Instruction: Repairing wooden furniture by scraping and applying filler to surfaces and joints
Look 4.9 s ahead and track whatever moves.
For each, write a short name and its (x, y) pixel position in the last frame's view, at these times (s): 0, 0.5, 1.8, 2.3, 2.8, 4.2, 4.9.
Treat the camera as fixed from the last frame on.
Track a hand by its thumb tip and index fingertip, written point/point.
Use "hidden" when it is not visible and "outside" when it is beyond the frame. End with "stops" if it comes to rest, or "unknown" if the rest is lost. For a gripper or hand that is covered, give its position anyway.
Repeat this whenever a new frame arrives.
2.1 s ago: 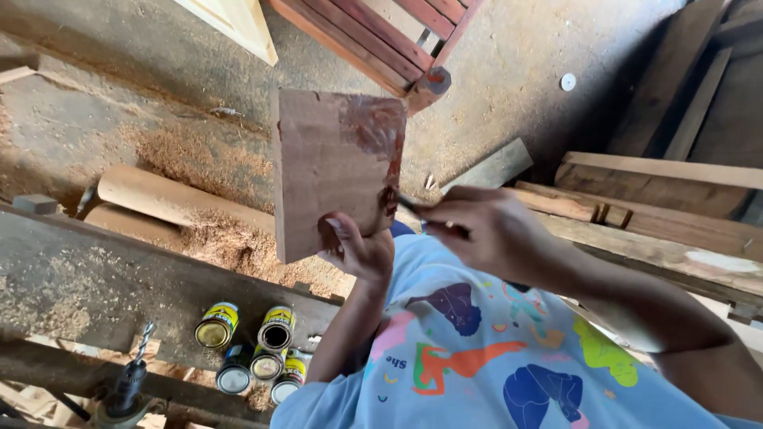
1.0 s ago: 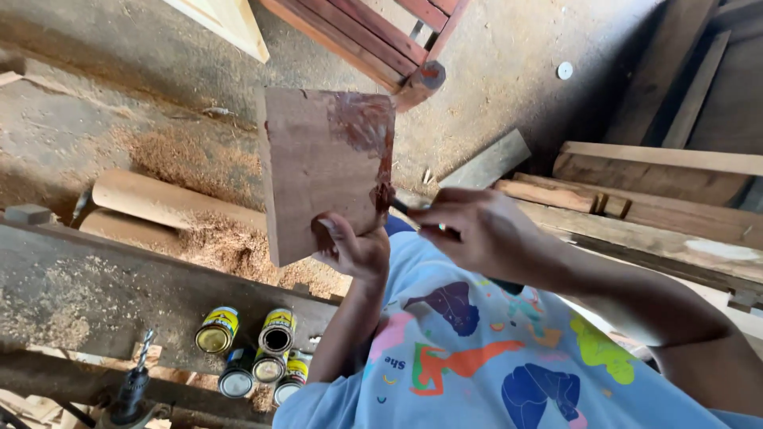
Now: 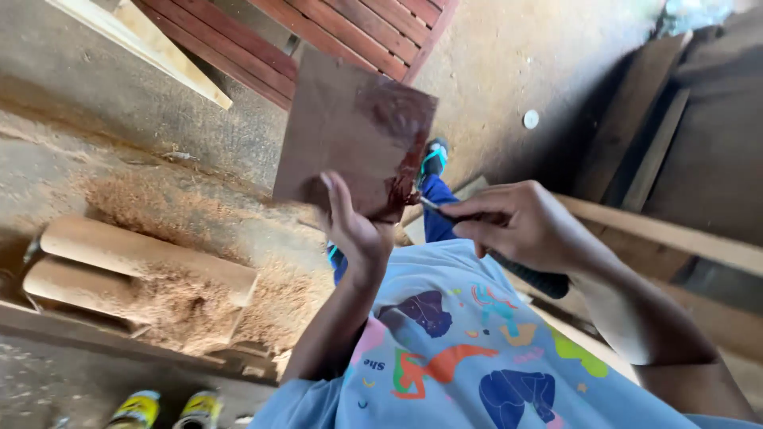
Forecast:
square wooden board with red filler: (353, 137) outside outside outside outside outside outside
black-handled chisel: (491, 245) outside outside outside outside outside outside
left hand: (339, 178)/(341, 172) outside outside outside outside outside outside
right hand: (460, 227)/(448, 219) outside outside outside outside outside outside

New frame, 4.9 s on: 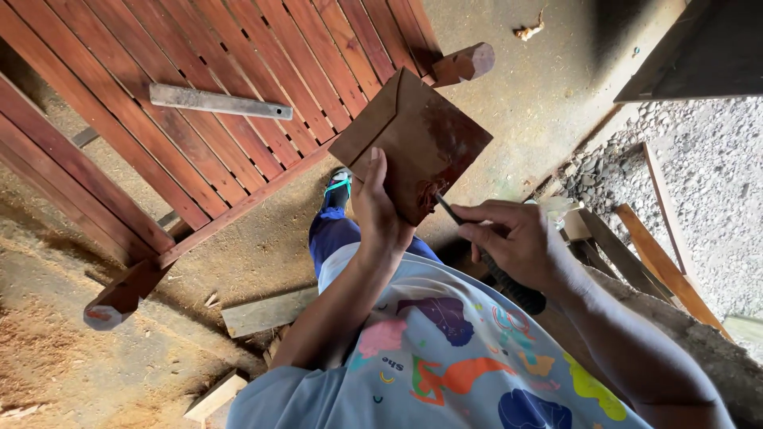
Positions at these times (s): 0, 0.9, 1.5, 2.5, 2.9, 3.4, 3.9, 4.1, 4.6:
square wooden board with red filler: (411, 143) (419, 155) (418, 158) (382, 146) (378, 148) (383, 149) (391, 139) (392, 142) (396, 142)
black-handled chisel: (486, 250) (481, 255) (480, 272) (480, 276) (476, 267) (488, 268) (486, 256) (492, 262) (483, 269)
left hand: (379, 134)/(375, 130) (385, 156)/(396, 158) (375, 160)/(394, 159) (366, 193)/(352, 183) (380, 195)/(341, 190) (380, 208)/(371, 196) (384, 198)/(380, 189) (388, 196)/(380, 188) (391, 199)/(365, 192)
right hand: (464, 229)/(455, 212) (459, 240)/(455, 236) (465, 252)/(449, 236) (454, 253)/(447, 234) (452, 251)/(446, 236) (458, 244)/(452, 229) (453, 243)/(446, 230) stops

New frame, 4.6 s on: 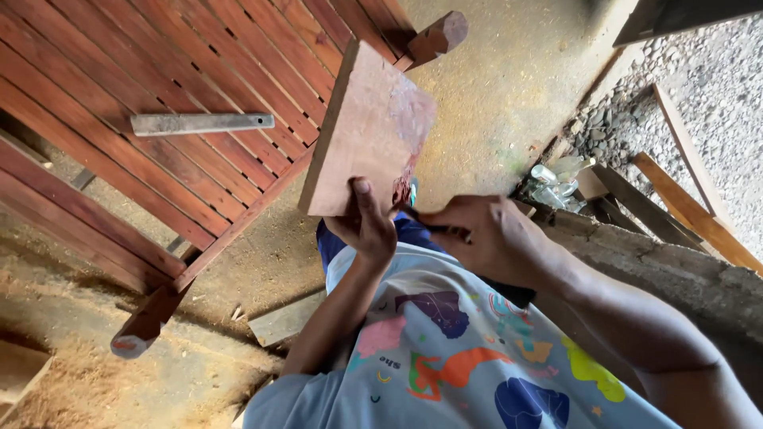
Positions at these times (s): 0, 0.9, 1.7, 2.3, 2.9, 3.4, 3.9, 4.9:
square wooden board with red filler: (367, 135) (396, 127) outside outside outside outside outside outside
black-handled chisel: (465, 251) (473, 220) (626, 127) outside outside outside outside outside
left hand: (373, 193)/(344, 190) (357, 134)/(376, 126) outside outside outside outside outside outside
right hand: (430, 232)/(422, 219) (446, 206)/(442, 201) (618, 104)/(608, 99) outside outside outside outside outside

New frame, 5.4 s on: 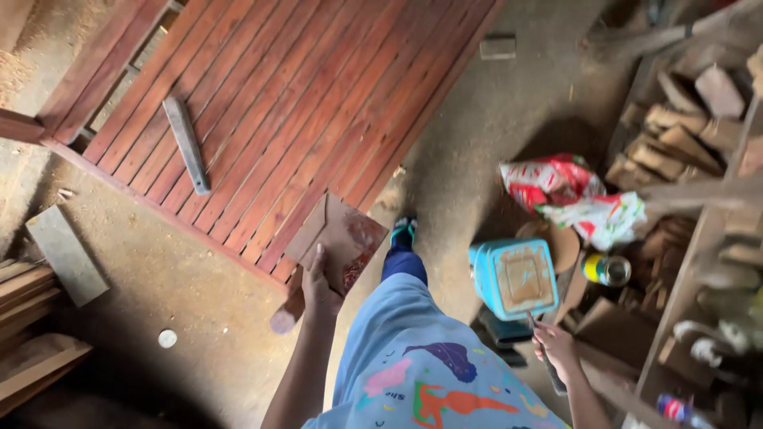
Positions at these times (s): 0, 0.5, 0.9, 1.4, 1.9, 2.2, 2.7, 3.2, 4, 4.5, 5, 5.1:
square wooden board with red filler: (337, 243) (357, 137) (403, 138) (365, 117) outside outside outside outside outside outside outside outside
black-handled chisel: (547, 355) (603, 206) (636, 62) outside outside outside outside outside outside outside outside outside
left hand: (321, 247)/(319, 242) (347, 141)/(352, 140) (397, 150)/(407, 151) (369, 117)/(362, 127) outside outside outside outside outside outside outside outside
right hand: (537, 334)/(532, 329) (587, 183)/(582, 180) (622, 50)/(618, 52) outside outside outside outside outside outside outside outside outside

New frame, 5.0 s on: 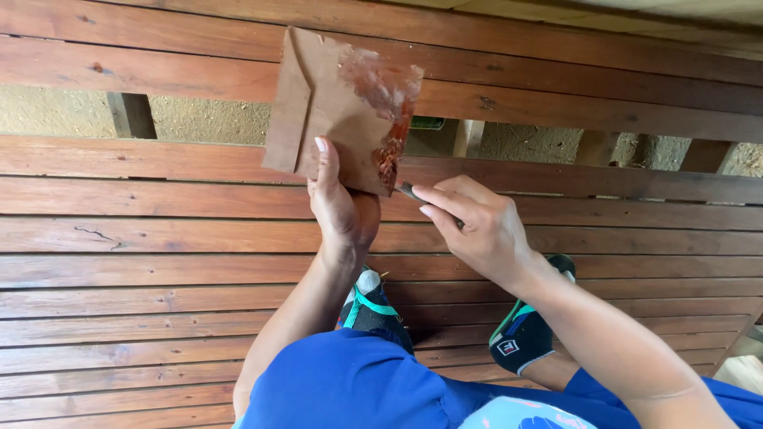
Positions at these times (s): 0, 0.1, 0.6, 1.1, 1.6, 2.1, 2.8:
square wooden board with red filler: (342, 112) (349, 114) (359, 115) (361, 111) stops
black-handled chisel: (447, 212) (442, 215) (458, 235) (471, 217) (459, 239) (460, 225) (468, 211)
left hand: (315, 138)/(327, 126) (318, 138)/(334, 124) (323, 137)/(346, 123) (325, 140)/(342, 125) (327, 138)/(337, 130) stops
right hand: (423, 203)/(412, 194) (417, 203)/(406, 196) (441, 215)/(429, 200) (452, 206)/(438, 193) (439, 226)/(424, 219) (441, 219)/(429, 212) (451, 205)/(435, 200)

